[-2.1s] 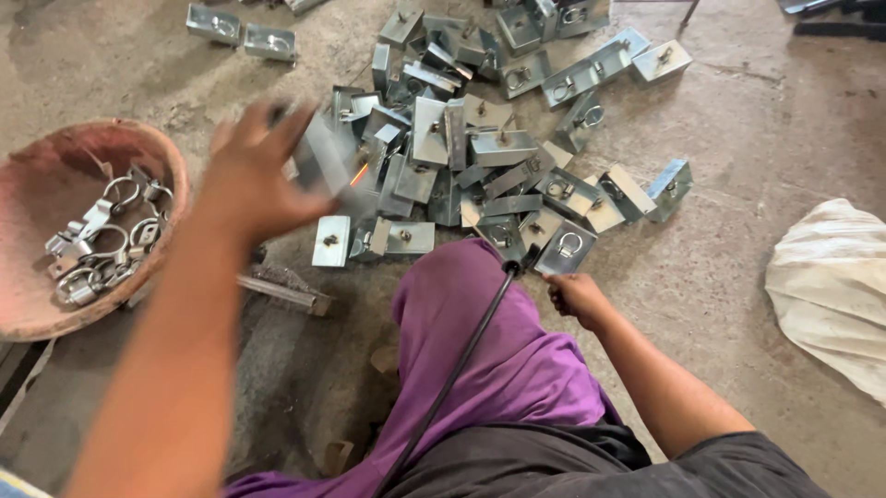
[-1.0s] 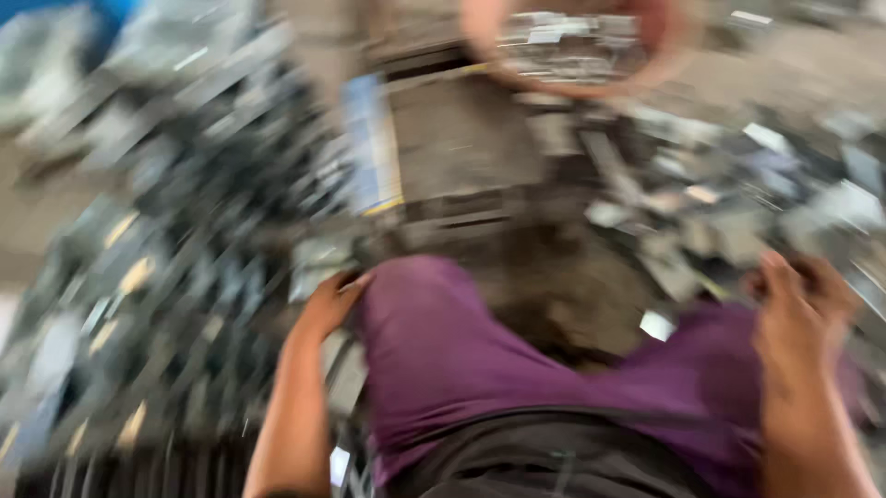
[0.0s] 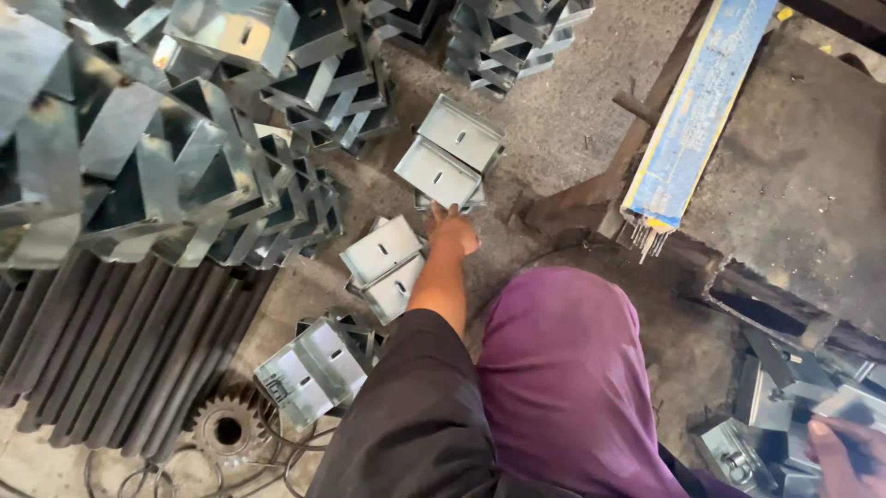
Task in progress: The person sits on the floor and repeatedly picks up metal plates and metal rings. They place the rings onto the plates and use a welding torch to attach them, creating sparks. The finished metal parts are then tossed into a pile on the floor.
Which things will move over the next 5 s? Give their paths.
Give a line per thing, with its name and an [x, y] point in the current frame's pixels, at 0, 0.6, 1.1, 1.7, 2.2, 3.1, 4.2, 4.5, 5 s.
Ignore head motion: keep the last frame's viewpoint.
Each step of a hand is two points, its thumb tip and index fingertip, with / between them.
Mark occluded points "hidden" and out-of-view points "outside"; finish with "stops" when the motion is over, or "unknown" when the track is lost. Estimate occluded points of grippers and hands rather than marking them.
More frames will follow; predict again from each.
galvanized metal box with slot: [438, 174] [567, 181] [756, 314] [713, 281] [688, 278] [688, 278] [730, 305] [737, 305] [726, 300]
metal ring with tab: hidden hidden outside outside outside outside [823, 284] [831, 283] [809, 281]
left hand: [477, 239]/[464, 215] [554, 195]/[564, 186] outside outside outside outside [850, 262]/[846, 248] [863, 266]/[859, 248] [851, 262]/[836, 250]
right hand: [812, 415]/[814, 422] [848, 428]/[849, 425] [766, 367]/[790, 349] [819, 377]/[841, 363] [834, 392]/[819, 358] [881, 389]/[880, 368] [866, 401]/[883, 389] outside outside

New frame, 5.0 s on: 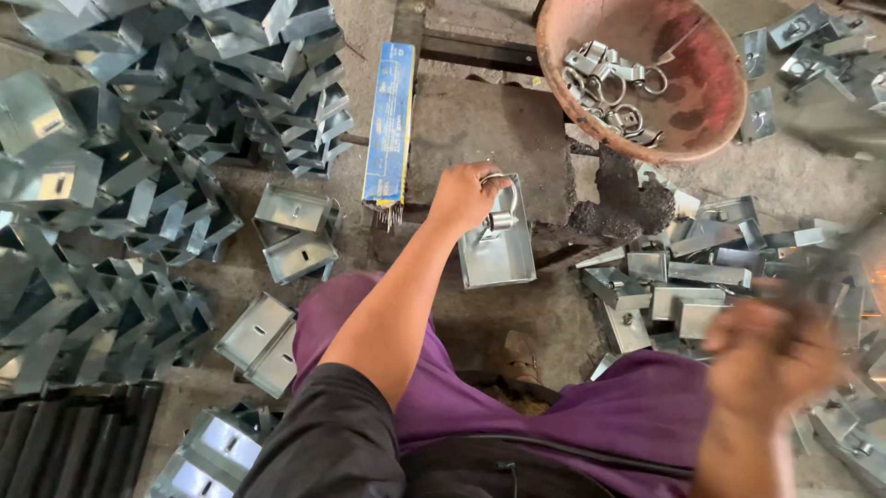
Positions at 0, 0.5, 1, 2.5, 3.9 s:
galvanized metal box with slot: [497, 243] [504, 242] [506, 239] [510, 235] [513, 223]
steel hammer: [838, 249] [574, 258] [812, 222] hidden [565, 257]
left hand: [507, 180]/[501, 177] [511, 176]/[503, 172] [512, 171]/[507, 164] [517, 172]/[511, 169] [489, 178]/[480, 172]
right hand: [748, 308]/[742, 287] [585, 320]/[591, 314] [715, 306]/[712, 301] [657, 333]/[668, 321] [559, 296]/[575, 307]

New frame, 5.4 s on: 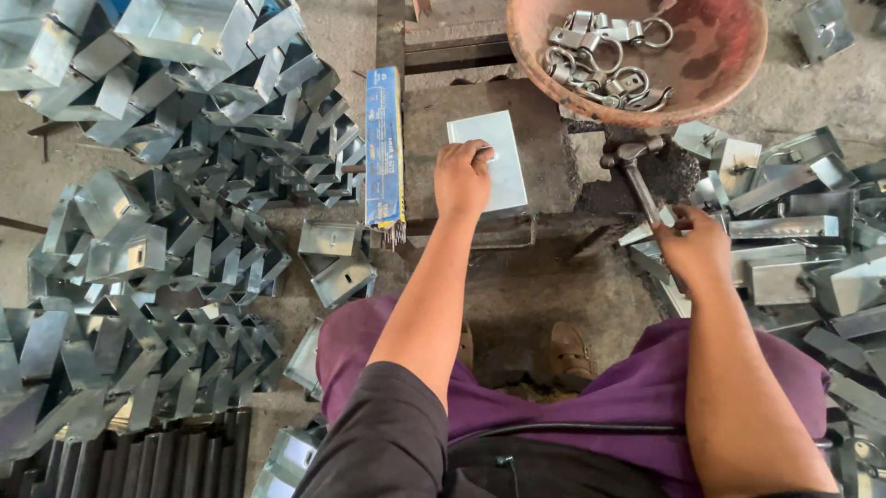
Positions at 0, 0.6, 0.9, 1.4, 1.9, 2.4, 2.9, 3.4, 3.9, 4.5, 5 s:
galvanized metal box with slot: [491, 160] [491, 158] [484, 161] [490, 163] [484, 159] [479, 153] [480, 157] [451, 144] [474, 164] stops
steel hammer: [640, 183] [635, 220] stops
welding electrode holder with cable: hidden hidden hidden hidden hidden [656, 210] [620, 204] [643, 198] [654, 200] [621, 208] [584, 211]
left hand: [485, 151]/[485, 148] [479, 146]/[479, 143] [477, 145]/[473, 145] [487, 145]/[451, 125] [474, 145]/[467, 142] [467, 140]/[464, 140] [470, 141]/[466, 142] [425, 133]/[422, 132] [469, 152]/[463, 152] [464, 147]/[463, 148] [467, 148]/[456, 140]
right hand: [655, 225]/[678, 207] [818, 293]/[827, 276] [835, 396]/[837, 413] [806, 414]/[778, 422] [813, 273]/[783, 267] [661, 198]/[655, 195] [597, 213]/[623, 196] [621, 213]/[643, 192] [641, 206]/[655, 190] [596, 216]/[622, 193] [557, 226]/[593, 191]

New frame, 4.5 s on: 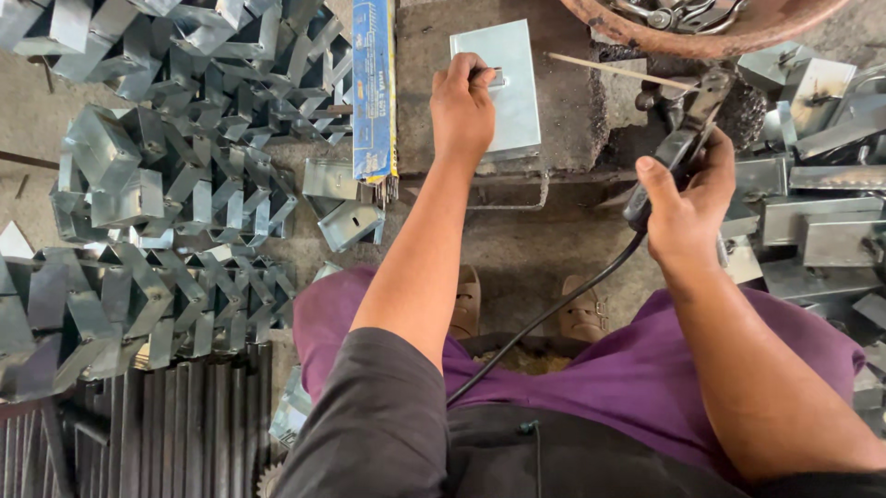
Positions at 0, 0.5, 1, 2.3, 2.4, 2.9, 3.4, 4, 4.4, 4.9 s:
welding electrode holder with cable: [678, 149] [628, 155] [624, 157] [639, 149] [640, 152] [627, 149] [625, 144] [621, 146] [661, 143] [674, 142]
left hand: [485, 72]/[484, 74] [489, 74]/[476, 63] [493, 71]/[452, 52] [492, 71]/[437, 54] [492, 73]/[437, 58] [491, 72]/[433, 57] stops
right hand: [644, 161]/[682, 130] [591, 175]/[643, 128] [586, 177]/[637, 130] [601, 167]/[639, 132] [602, 167]/[639, 128] [591, 171]/[630, 126] [595, 170]/[625, 129] [588, 169]/[623, 129] [626, 157]/[663, 122] [641, 152]/[677, 120]

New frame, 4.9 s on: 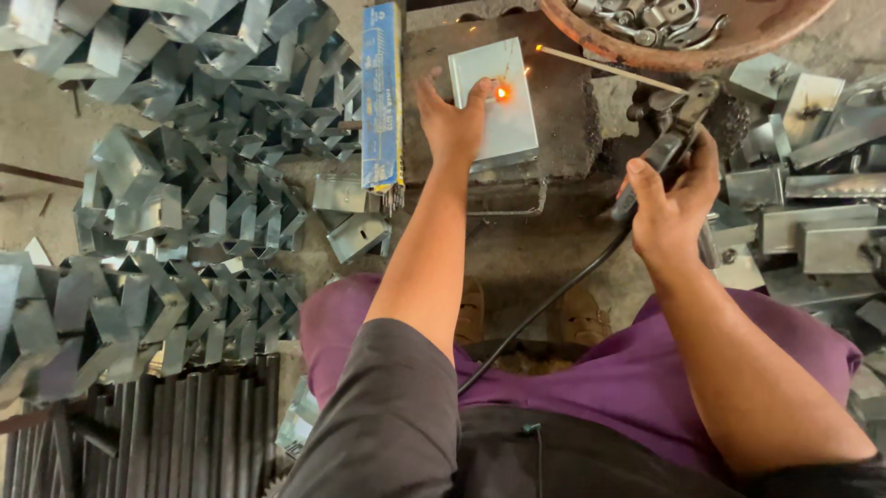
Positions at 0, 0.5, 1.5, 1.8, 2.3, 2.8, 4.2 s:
galvanized metal box with slot: [494, 101] [486, 108] [509, 141] [522, 127] [501, 146] [504, 138] [515, 138]
welding electrode holder with cable: [666, 149] [691, 167] [724, 179] [717, 189] [650, 184] [634, 179] [645, 184]
left hand: [486, 85]/[435, 71] [471, 116]/[409, 116] [455, 193]/[532, 182] [490, 178]/[488, 150] [450, 201]/[431, 109] [447, 194]/[435, 115] [454, 188]/[443, 110]
right hand: [634, 159]/[668, 129] [691, 144]/[711, 121] [734, 151]/[738, 149] [724, 160]/[731, 158] [612, 204]/[648, 167] [602, 193]/[625, 162] [618, 191]/[634, 168]

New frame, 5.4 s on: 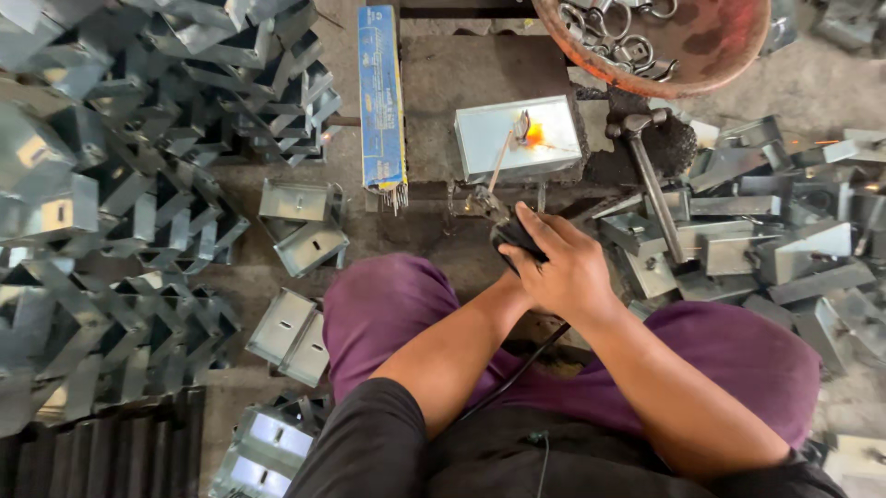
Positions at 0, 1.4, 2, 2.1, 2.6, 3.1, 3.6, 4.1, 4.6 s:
galvanized metal box with slot: [516, 138] [516, 138] [516, 138] [516, 138] [516, 138] [544, 133] [547, 167] outside hidden
welding electrode holder with cable: [512, 232] [493, 210] [498, 209] [498, 208] [709, 180] [819, 410] [772, 418] [772, 418] hidden
left hand: [584, 241]/[605, 228] [610, 249]/[627, 241] [612, 245]/[629, 239] [612, 246]/[628, 241] [575, 280]/[581, 233] [481, 182]/[475, 88] [501, 177]/[543, 126] outside [559, 213]/[561, 182]
right hand: [505, 248]/[521, 204] [505, 225]/[520, 180] [514, 223]/[530, 179] [517, 222]/[530, 176] [768, 151]/[754, 144] [840, 406]/[813, 402] [699, 412]/[682, 423] [685, 424]/[676, 430] outside

